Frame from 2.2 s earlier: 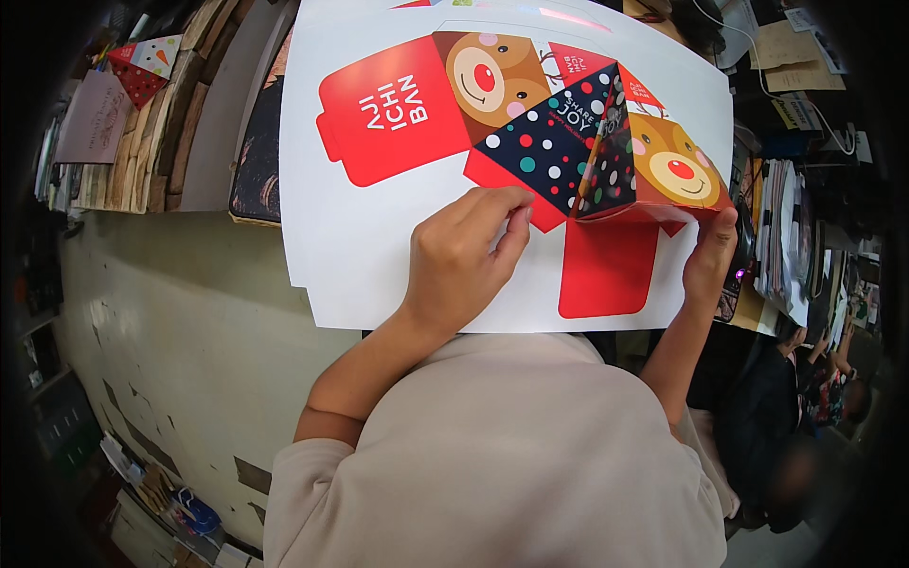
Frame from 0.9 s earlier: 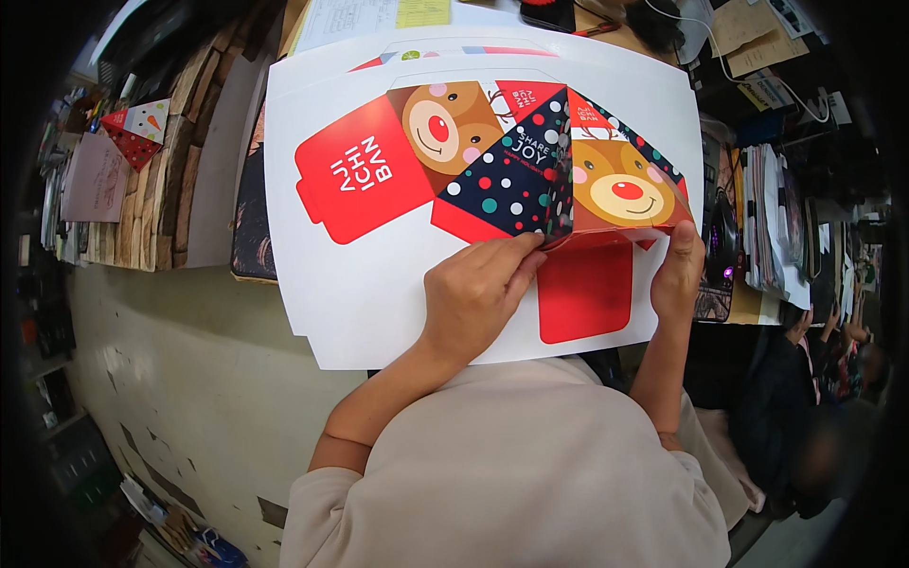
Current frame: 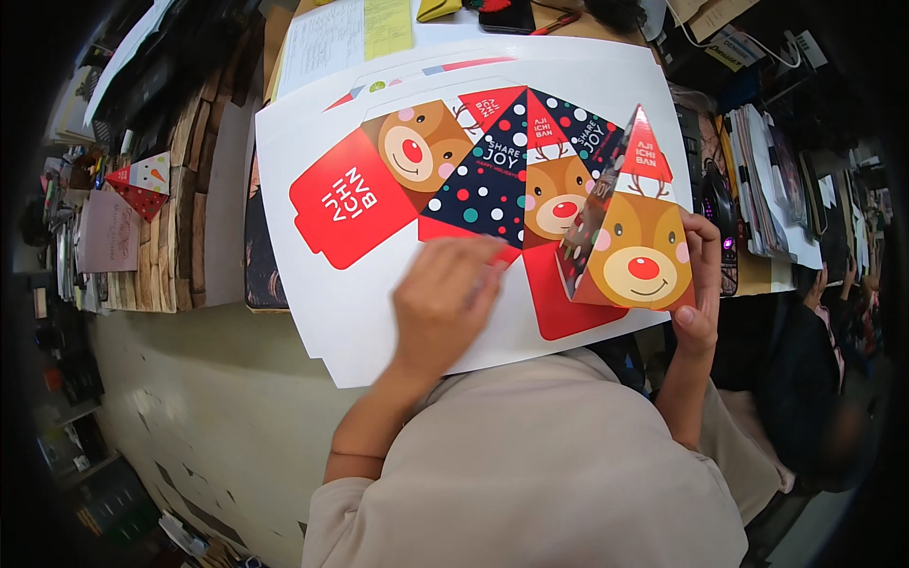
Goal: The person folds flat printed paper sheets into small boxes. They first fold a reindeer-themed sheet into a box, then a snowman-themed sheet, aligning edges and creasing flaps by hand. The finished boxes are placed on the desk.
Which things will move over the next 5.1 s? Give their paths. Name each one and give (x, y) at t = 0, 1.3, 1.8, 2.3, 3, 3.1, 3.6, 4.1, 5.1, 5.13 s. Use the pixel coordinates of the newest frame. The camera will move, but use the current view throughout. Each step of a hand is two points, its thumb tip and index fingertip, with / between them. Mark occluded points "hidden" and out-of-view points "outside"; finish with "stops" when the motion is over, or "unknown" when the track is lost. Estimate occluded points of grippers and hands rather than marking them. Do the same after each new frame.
reindeer pyramid box: (632, 234) (613, 231) (621, 215) (635, 169) (664, 165) (663, 165) (654, 189) (705, 222) (710, 211) (708, 211)
flat reindeer printed sheet: (469, 206) (452, 210) (465, 181) (482, 140) (485, 134) (485, 134) (485, 151) (478, 177) (445, 182) (442, 182)
left hand: (489, 263)/(490, 244) (260, 270)/(230, 260) (264, 274)/(238, 265) (301, 277)/(270, 265) (302, 272)/(271, 265) (300, 273)/(271, 264) (284, 252)/(257, 241) (260, 255)/(234, 242) (239, 224)/(219, 208) (236, 219)/(217, 201)
right hand: (680, 308)/(679, 210) (662, 309)/(655, 203) (675, 294)/(666, 190) (711, 256)/(681, 147) (612, 262)/(715, 193) (613, 263)/(713, 193) (732, 265)/(704, 174) (735, 228)/(671, 167) (733, 228)/(689, 176) (737, 229)/(696, 177)

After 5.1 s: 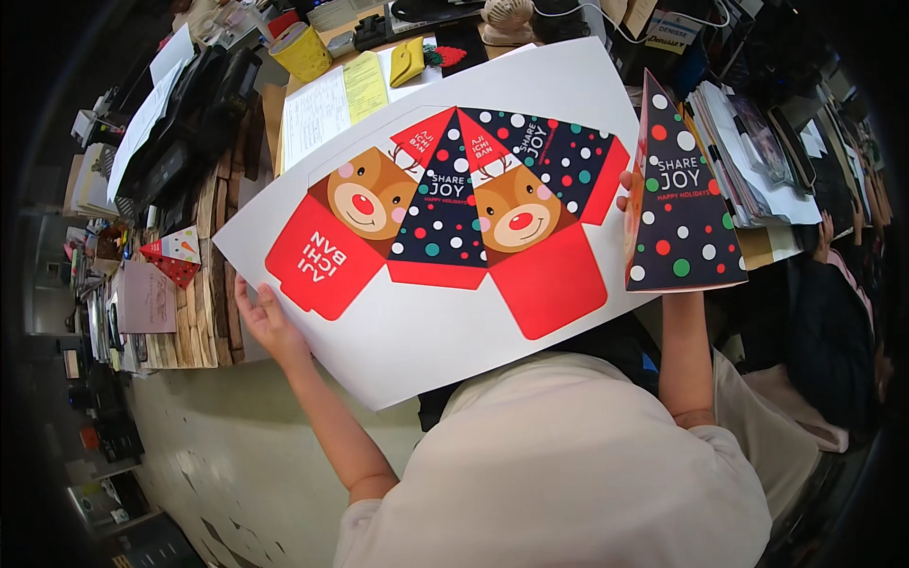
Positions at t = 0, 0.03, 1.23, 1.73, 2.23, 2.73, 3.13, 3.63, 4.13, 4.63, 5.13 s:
reindeer pyramid box: (677, 199) (677, 199) (603, 201) (616, 188) (629, 173) (624, 161) (657, 132) (633, 122) (549, 177) (539, 180) (529, 181)
flat reindeer printed sheet: (443, 227) (440, 228) (442, 257) (441, 254) (436, 253) (433, 254) (434, 250) (433, 248) (449, 238) (461, 246) (455, 253)
left hand: (264, 285)/(245, 273) (261, 281)/(243, 267) (295, 338)/(273, 334) (300, 336)/(270, 327) (295, 331)/(263, 327) (294, 332)/(263, 327) (292, 331)/(260, 326) (289, 325)/(257, 320) (334, 344)/(298, 344) (361, 360)/(322, 360) (365, 360)/(327, 359)
right hand: (704, 208)/(651, 171) (709, 208)/(658, 170) (608, 286)/(615, 216) (637, 262)/(643, 194) (655, 237)/(657, 168) (631, 221)/(666, 148) (720, 165)/(698, 151) (681, 160)/(678, 138) (586, 227)/(593, 178) (561, 226)/(565, 177) (567, 217)/(570, 172)

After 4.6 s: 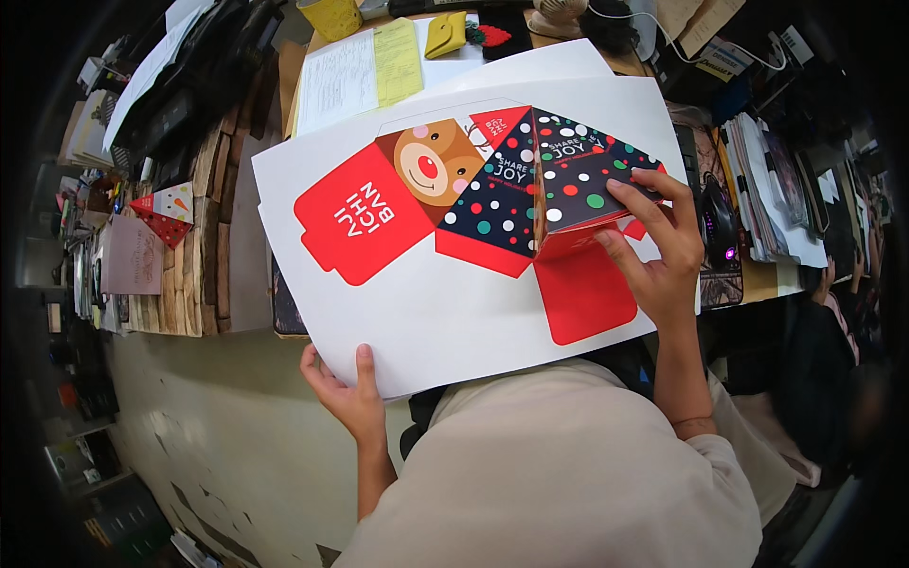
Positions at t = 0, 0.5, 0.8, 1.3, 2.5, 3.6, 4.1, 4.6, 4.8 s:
reindeer pyramid box: (585, 182) (573, 181) (575, 186) (573, 182) (574, 179) (515, 180) (525, 174) (495, 184) (481, 194)
flat reindeer printed sheet: (480, 234) (474, 242) (476, 240) (475, 239) (472, 237) (472, 199) (452, 211) (461, 249) (469, 249)
left hand: (361, 345)/(317, 340) (365, 345)/(322, 339) (367, 344)/(324, 340) (366, 343)/(321, 339) (370, 345)/(325, 340) (468, 288)/(444, 251) (456, 287)/(433, 253) (316, 302)/(284, 289) (326, 300)/(298, 298)
right hand: (598, 233)/(613, 184) (606, 224)/(618, 180) (609, 220)/(619, 178) (609, 218)/(618, 174) (611, 222)/(621, 179) (477, 254)/(462, 224) (466, 249)/(462, 222) (488, 235)/(470, 209) (491, 225)/(471, 197)

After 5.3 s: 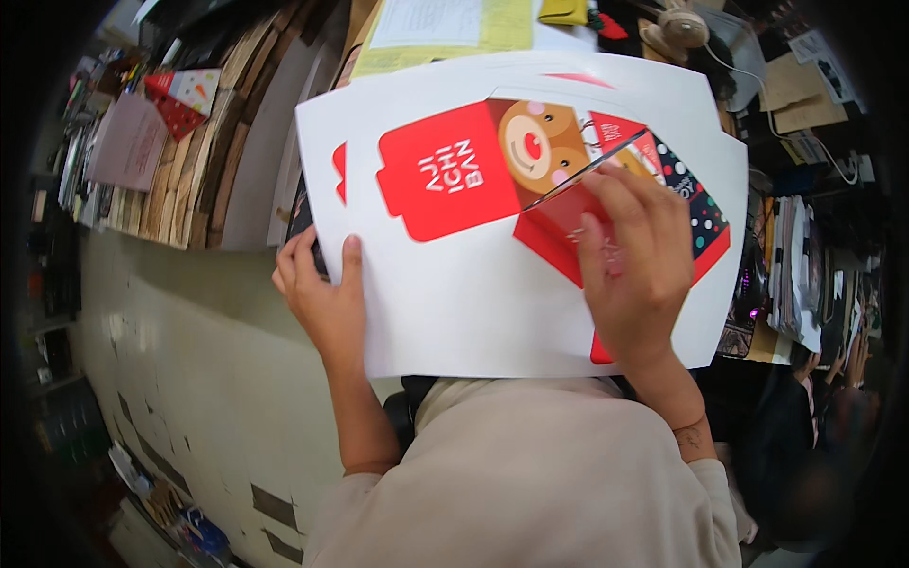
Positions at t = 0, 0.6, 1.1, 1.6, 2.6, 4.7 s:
reindeer pyramid box: (611, 177) (642, 171) (626, 170) (577, 166) (561, 159) (599, 201)
flat reindeer printed sheet: (525, 220) (472, 199) (452, 162) (522, 232) (507, 229) (527, 226)
left hand: (353, 240)/(315, 231) (338, 239)/(304, 231) (328, 242)/(297, 229) (444, 240)/(417, 202) (483, 246)/(465, 208) (128, 341)/(138, 274)
right hand: (597, 216)/(596, 179) (573, 215)/(580, 185) (565, 216)/(577, 191) (536, 214)/(553, 195) (527, 196)/(541, 184) (600, 214)/(590, 165)

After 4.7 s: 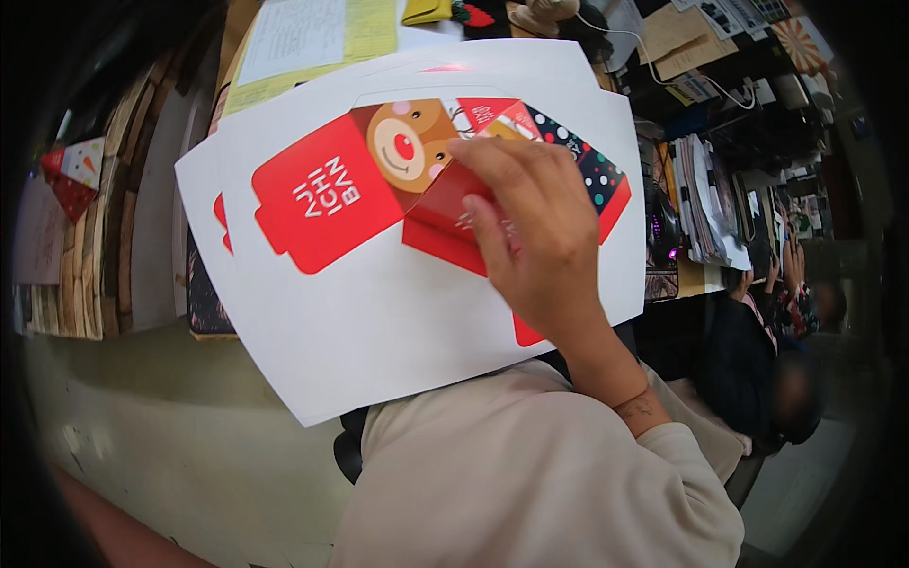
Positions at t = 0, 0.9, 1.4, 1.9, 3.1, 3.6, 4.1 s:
reindeer pyramid box: (476, 185) (685, 165) (687, 170) (639, 102) (598, 67) stops
snowman pyramid box: (74, 175) (74, 175) (74, 175) (74, 175) (433, 311) (646, 258) (651, 264)
flat snowman printed sheet: (483, 57) (483, 57) (483, 57) (483, 57) (483, 57) (378, 83) hidden
left hand: (69, 451)/(58, 377) (95, 370)/(108, 320) (74, 404)/(85, 326) unknown
right hand: (482, 199)/(458, 150) (714, 212)/(746, 214) (718, 227)/(746, 229) (679, 136)/(682, 140) (513, 357)/(501, 247) (666, 262)/(621, 237) (681, 272)/(634, 231)

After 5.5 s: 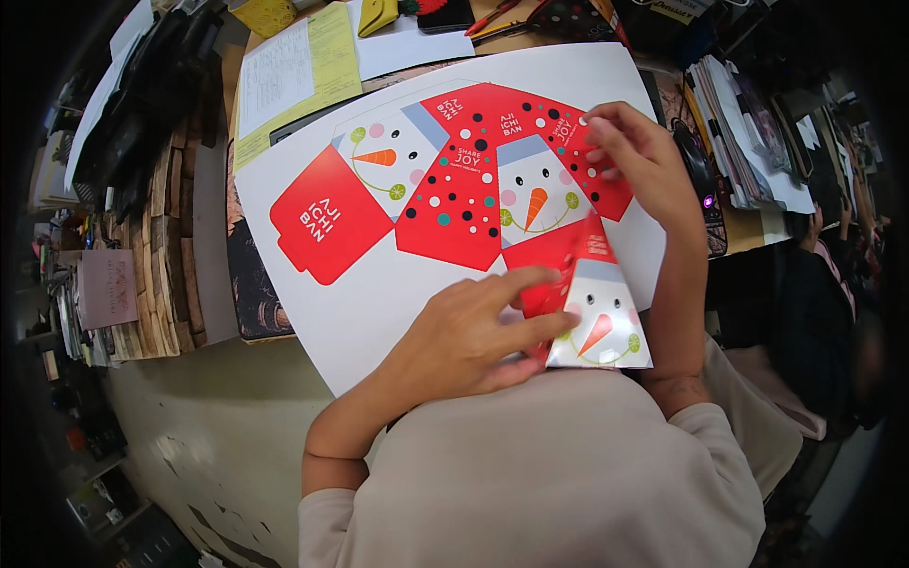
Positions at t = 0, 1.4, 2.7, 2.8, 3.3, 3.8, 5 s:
snowman pyramid box: (594, 310) (470, 184) (472, 174) (471, 175) (597, 165) (687, 142) (707, 151)
flat snowman printed sheet: (462, 213) (425, 229) (425, 229) (425, 229) (425, 229) (469, 212) (492, 210)
left hand: (524, 355)/(560, 317) (382, 257)/(364, 236) unknown
right hand: (597, 125)/(587, 128) (605, 205)/(610, 180) (599, 215)/(607, 194) (599, 214)/(606, 193) (665, 199)/(672, 176) (724, 195)/(740, 163) (742, 197)/(733, 159)

